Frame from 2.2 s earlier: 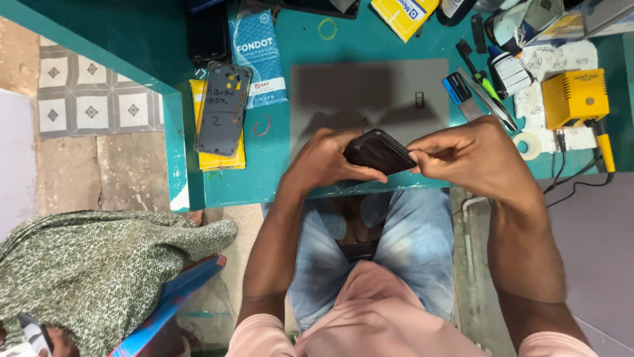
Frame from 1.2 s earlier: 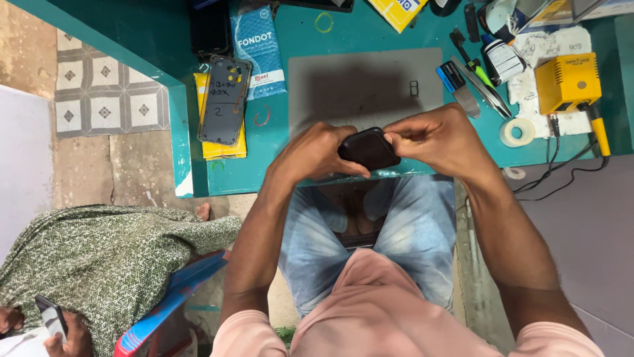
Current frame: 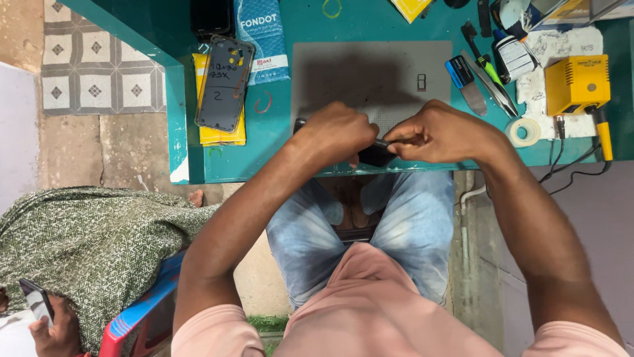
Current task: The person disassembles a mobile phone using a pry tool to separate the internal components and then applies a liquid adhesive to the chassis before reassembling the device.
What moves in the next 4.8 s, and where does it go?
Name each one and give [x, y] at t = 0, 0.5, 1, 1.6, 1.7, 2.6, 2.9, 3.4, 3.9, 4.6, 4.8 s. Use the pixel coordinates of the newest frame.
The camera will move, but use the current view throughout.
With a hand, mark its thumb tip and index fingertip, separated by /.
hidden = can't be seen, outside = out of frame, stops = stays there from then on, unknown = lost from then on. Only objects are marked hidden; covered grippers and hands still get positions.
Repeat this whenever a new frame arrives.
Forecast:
black smartphone body: [365, 151] [355, 139] [353, 106] [339, 112] [339, 114] [345, 119] [347, 120] [351, 122] [353, 124] stops
left hand: [355, 156]/[358, 139] [334, 138]/[353, 108] [321, 104]/[336, 92] [331, 102]/[340, 79] [334, 101]/[342, 76] [345, 107]/[347, 102] [354, 110]/[351, 103] [359, 112]/[356, 105] [362, 115]/[358, 108] [365, 118]/[364, 107] [366, 118]/[366, 103]
right hand: [396, 153]/[387, 142] [399, 145]/[397, 132] [372, 144]/[379, 133] [373, 149]/[372, 137] [373, 150]/[373, 139] [376, 151]/[377, 143] [374, 141]/[377, 137] [373, 132]/[378, 139] [370, 121]/[380, 117] [368, 104]/[368, 95] [369, 94]/[370, 89]

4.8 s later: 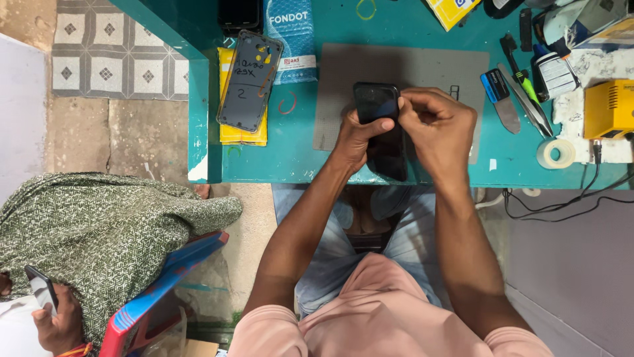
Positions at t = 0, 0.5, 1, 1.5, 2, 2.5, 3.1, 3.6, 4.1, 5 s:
black smartphone body: [381, 131] [382, 130] [381, 131] [381, 131] [380, 131] [384, 133] [390, 144] [389, 162] [386, 191] [373, 252]
left hand: [391, 124]/[391, 108] [392, 123]/[391, 108] [392, 122]/[390, 108] [391, 123]/[390, 109] [392, 125]/[392, 109] [399, 132]/[397, 113] [405, 153]/[401, 134] [402, 172]/[400, 148] [403, 195]/[399, 171] [388, 268]/[383, 248]
right hand: [401, 101]/[402, 96] [402, 96]/[401, 92] [401, 102]/[401, 94] [403, 100]/[402, 96] [400, 105]/[402, 96] [411, 108]/[412, 95] [429, 126]/[431, 116] [424, 154]/[427, 139] [422, 171]/[426, 157] [418, 248]/[412, 236]

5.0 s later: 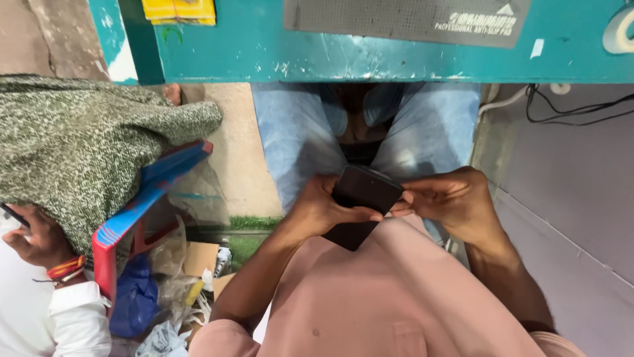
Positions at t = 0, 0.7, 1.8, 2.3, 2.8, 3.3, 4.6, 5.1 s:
black smartphone body: [360, 203] [374, 91] [367, 40] [369, 45] [369, 40] [369, 41] [399, 35] [404, 42]
left hand: [375, 219]/[371, 198] [391, 107]/[388, 86] [385, 48]/[385, 21] [381, 52]/[371, 27] [379, 4]/[379, 2] [388, 7]/[391, 5] [368, 6]/[390, 7] [386, 29]/[387, 14]
right hand: [409, 196]/[402, 184] [431, 68]/[419, 68] [420, 3]/[410, 12] [398, 15]/outside [404, 8]/outside [410, 6]/outside [416, 48]/[398, 40] [415, 61]/[401, 49]

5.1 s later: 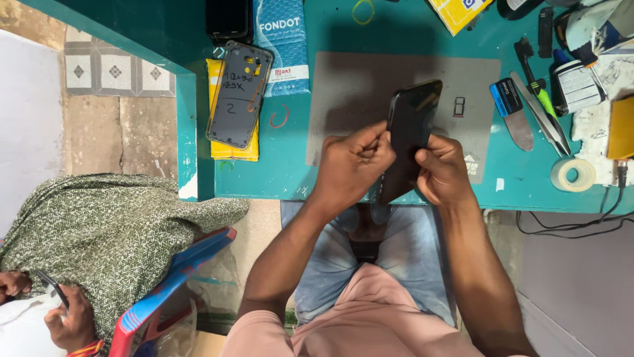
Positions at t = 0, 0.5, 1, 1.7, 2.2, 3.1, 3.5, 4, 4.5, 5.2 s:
black smartphone body: [408, 141] [400, 146] [409, 178] [367, 100] [360, 93] [359, 90] [355, 83] [360, 90] [352, 83] [349, 75]
left hand: [391, 138]/[392, 123] [382, 127]/[374, 148] [380, 163]/[389, 157] [380, 111]/[375, 81] [377, 98]/[372, 78] [370, 92]/[368, 74] [362, 85]/[362, 75] [376, 92]/[369, 77] [359, 81]/[359, 68] [350, 67]/[346, 58]
right hand: [419, 153]/[407, 138] [406, 163]/[397, 145] [415, 176]/[398, 150] [406, 140]/[402, 128] [400, 137]/[398, 135] [400, 145]/[398, 129] [400, 144]/[393, 136] [402, 143]/[397, 137] [393, 138]/[392, 126] [386, 121]/[386, 110]

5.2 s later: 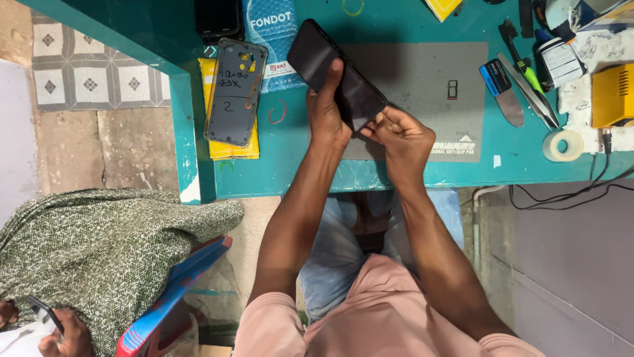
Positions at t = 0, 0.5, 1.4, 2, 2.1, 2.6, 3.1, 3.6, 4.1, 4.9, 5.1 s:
black smartphone body: [337, 75] [338, 75] [348, 82] [408, 83] [405, 87] [394, 91] [387, 91] [382, 84] [353, 75] [345, 74] [341, 75]
black phone mid-frame: hidden hidden hidden hidden hidden [406, 87] [407, 87] [411, 83] [429, 79] [438, 78] [447, 72]
left hand: [337, 67]/[332, 60] [335, 66]/[333, 60] [337, 79]/[341, 67] [386, 142]/[369, 69] [393, 143]/[374, 72] [393, 143]/[388, 90] [391, 136]/[387, 83] [390, 130]/[384, 79] [377, 122]/[371, 68] [370, 126]/[368, 63] [365, 125]/[364, 62]
right hand: [376, 116]/[375, 106] [373, 115]/[376, 100] [381, 119]/[388, 96] [457, 64]/[451, 53] [444, 61]/[440, 50] [400, 124]/[402, 67] [400, 117]/[407, 65] [405, 112]/[414, 62] [418, 105]/[436, 55] [424, 108]/[440, 53] [433, 103]/[448, 49]

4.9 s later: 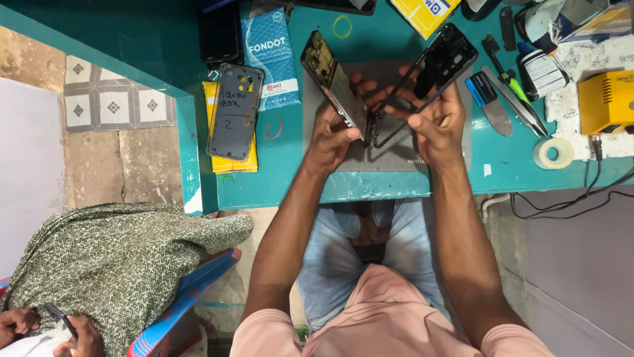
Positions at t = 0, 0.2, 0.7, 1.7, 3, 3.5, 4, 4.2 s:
black smartphone body: [336, 85] [332, 86] [326, 86] [332, 80] [338, 77] [348, 83] stops
black phone mid-frame: [424, 87] [432, 82] [437, 79] [438, 64] [393, 84] [397, 97] stops
left hand: [359, 134]/[358, 75] [354, 133]/[354, 74] [343, 131]/[355, 76] [328, 122]/[361, 71] [322, 104]/[359, 82] [327, 114]/[368, 92] stops
right hand: [411, 117]/[426, 64] [418, 112]/[433, 60] [441, 109]/[434, 61] [475, 83]/[428, 69] [425, 90]/[399, 74] [394, 138]/[401, 101] [382, 149]/[383, 139] [386, 148]/[388, 139]

